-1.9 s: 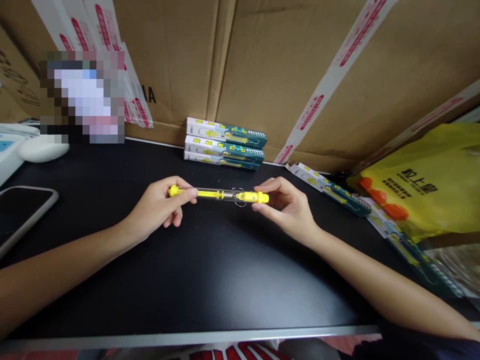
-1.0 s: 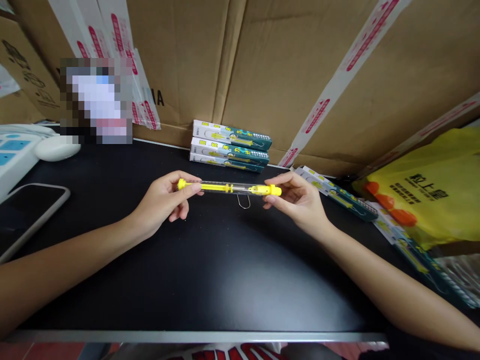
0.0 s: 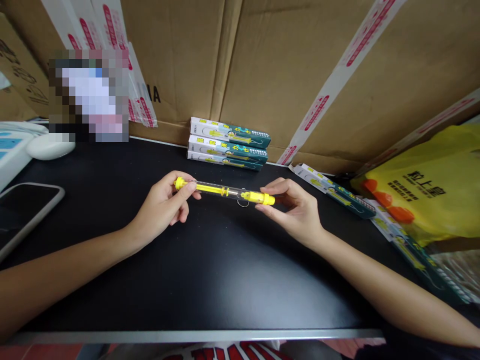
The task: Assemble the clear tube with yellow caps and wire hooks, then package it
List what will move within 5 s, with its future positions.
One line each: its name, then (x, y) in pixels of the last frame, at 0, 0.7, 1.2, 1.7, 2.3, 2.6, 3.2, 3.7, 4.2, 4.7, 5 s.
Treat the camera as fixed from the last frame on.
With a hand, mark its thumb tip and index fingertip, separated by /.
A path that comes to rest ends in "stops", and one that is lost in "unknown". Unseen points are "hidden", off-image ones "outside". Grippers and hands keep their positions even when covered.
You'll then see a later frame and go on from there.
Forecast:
U-shaped wire loop: (243, 199) (243, 197) (249, 194) (256, 197) (249, 197) stops

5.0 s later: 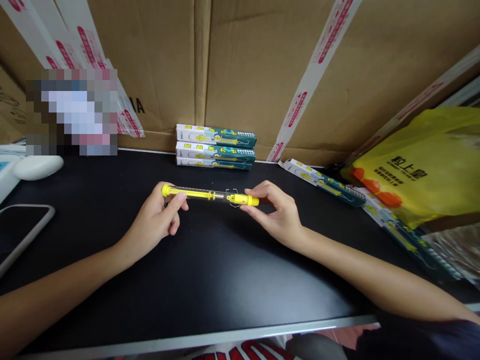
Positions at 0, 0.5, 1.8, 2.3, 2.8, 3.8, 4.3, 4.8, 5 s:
clear tube with yellow caps: (211, 196) (210, 196) (201, 221) (201, 221) (201, 221) (213, 213) (209, 209) stops
U-shaped wire loop: (233, 198) (232, 196) (236, 200) (236, 200) (236, 200) (244, 209) (239, 211) stops
left hand: (186, 192)/(179, 196) (189, 191)/(181, 197) outside outside outside (225, 219)/(223, 209) (221, 214)/(216, 211) (220, 214)/(218, 205) (221, 213)/(226, 191)

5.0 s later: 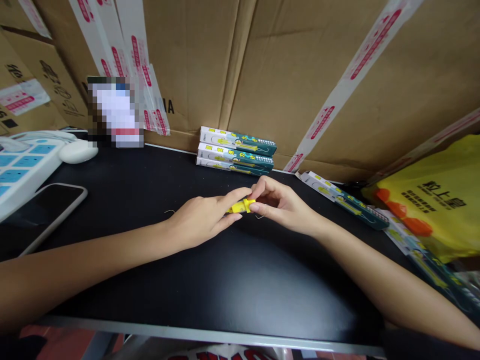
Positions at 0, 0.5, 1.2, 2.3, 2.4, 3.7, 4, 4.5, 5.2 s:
clear tube with yellow caps: (230, 209) (228, 201) (223, 199) (227, 202) (226, 204) (212, 233) (211, 235) (210, 232) (233, 201)
U-shaped wire loop: (257, 213) (261, 210) (252, 211) (257, 209) (258, 205) (255, 190) (255, 190) (252, 192) (251, 201)
left hand: (238, 214)/(244, 194) (236, 208)/(246, 192) (234, 206)/(241, 188) (237, 208)/(236, 206) (238, 210)/(235, 208) (241, 195)/(240, 214) (238, 196)/(242, 221) (235, 197)/(221, 227) (240, 206)/(237, 206)
right hand: (250, 209)/(255, 203) (262, 203)/(257, 201) (257, 208)/(259, 209) (253, 204)/(249, 190) (253, 204)/(252, 194) (243, 203)/(250, 179) (245, 205)/(248, 178) (248, 199)/(248, 183) (256, 193)/(248, 191)

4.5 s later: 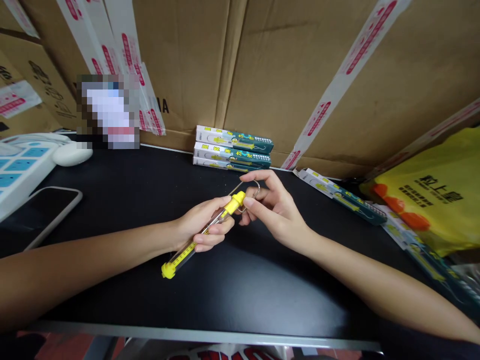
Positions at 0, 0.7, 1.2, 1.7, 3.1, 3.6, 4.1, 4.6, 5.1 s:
clear tube with yellow caps: (205, 233) (228, 201) (227, 204) (249, 199) (270, 178) (266, 182) (265, 182) (267, 180) (271, 180)
U-shaped wire loop: (247, 191) (247, 200) (242, 213) (252, 181) (275, 161) (270, 165) (273, 167) (276, 164) (281, 165)
left hand: (231, 197)/(217, 227) (237, 206)/(233, 205) (239, 212)/(229, 201) (247, 221)/(245, 216) (241, 223)/(244, 211) (245, 224)/(244, 226) (240, 221)/(234, 229) (240, 216)/(239, 223) (239, 215)/(231, 218)
right hand: (244, 198)/(243, 182) (251, 192)/(244, 190) (239, 209)/(236, 197) (262, 169)/(251, 164) (287, 144)/(267, 153) (281, 150)/(264, 158) (282, 153)/(269, 163) (288, 151)/(272, 161) (299, 143)/(277, 149)

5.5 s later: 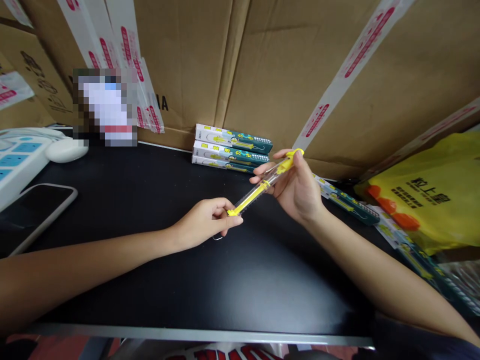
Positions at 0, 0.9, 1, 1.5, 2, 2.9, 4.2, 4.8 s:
clear tube with yellow caps: (265, 183) (281, 171) (294, 164) (277, 183) (277, 187) (272, 186) (267, 180) (234, 196)
U-shaped wire loop: (275, 169) (292, 160) (303, 155) (285, 172) (284, 173) (283, 176) (278, 172) (242, 195)
left hand: (244, 220)/(236, 222) (235, 217)/(232, 208) (234, 216)/(231, 209) (237, 223)/(234, 221) (241, 235)/(240, 226) (228, 212)/(224, 218) (225, 211)/(220, 216) (230, 206)/(241, 186)
right hand: (297, 146)/(278, 159) (320, 130)/(301, 147) (330, 125)/(310, 144) (304, 139)/(284, 159) (312, 139)/(288, 159) (304, 150)/(287, 168) (301, 143)/(282, 163) (273, 154)/(257, 167)

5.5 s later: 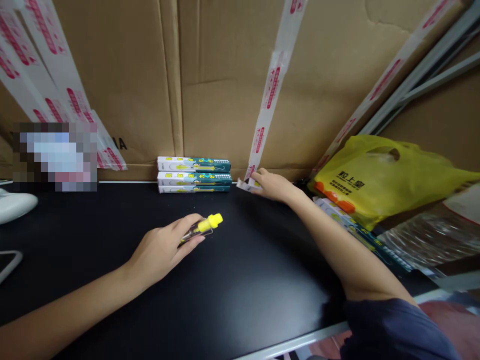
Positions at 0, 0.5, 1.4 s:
clear tube with yellow caps: (193, 231) (188, 216) (194, 223)
U-shaped wire loop: (204, 230) (196, 216) (202, 225)
long white and teal box: (269, 192) (230, 231) (232, 230)
left hand: (200, 235)/(200, 219) (193, 226)/(186, 223) (202, 237)/(197, 221)
right hand: (249, 191)/(250, 184) (208, 241)/(206, 231) (202, 243)/(207, 225)

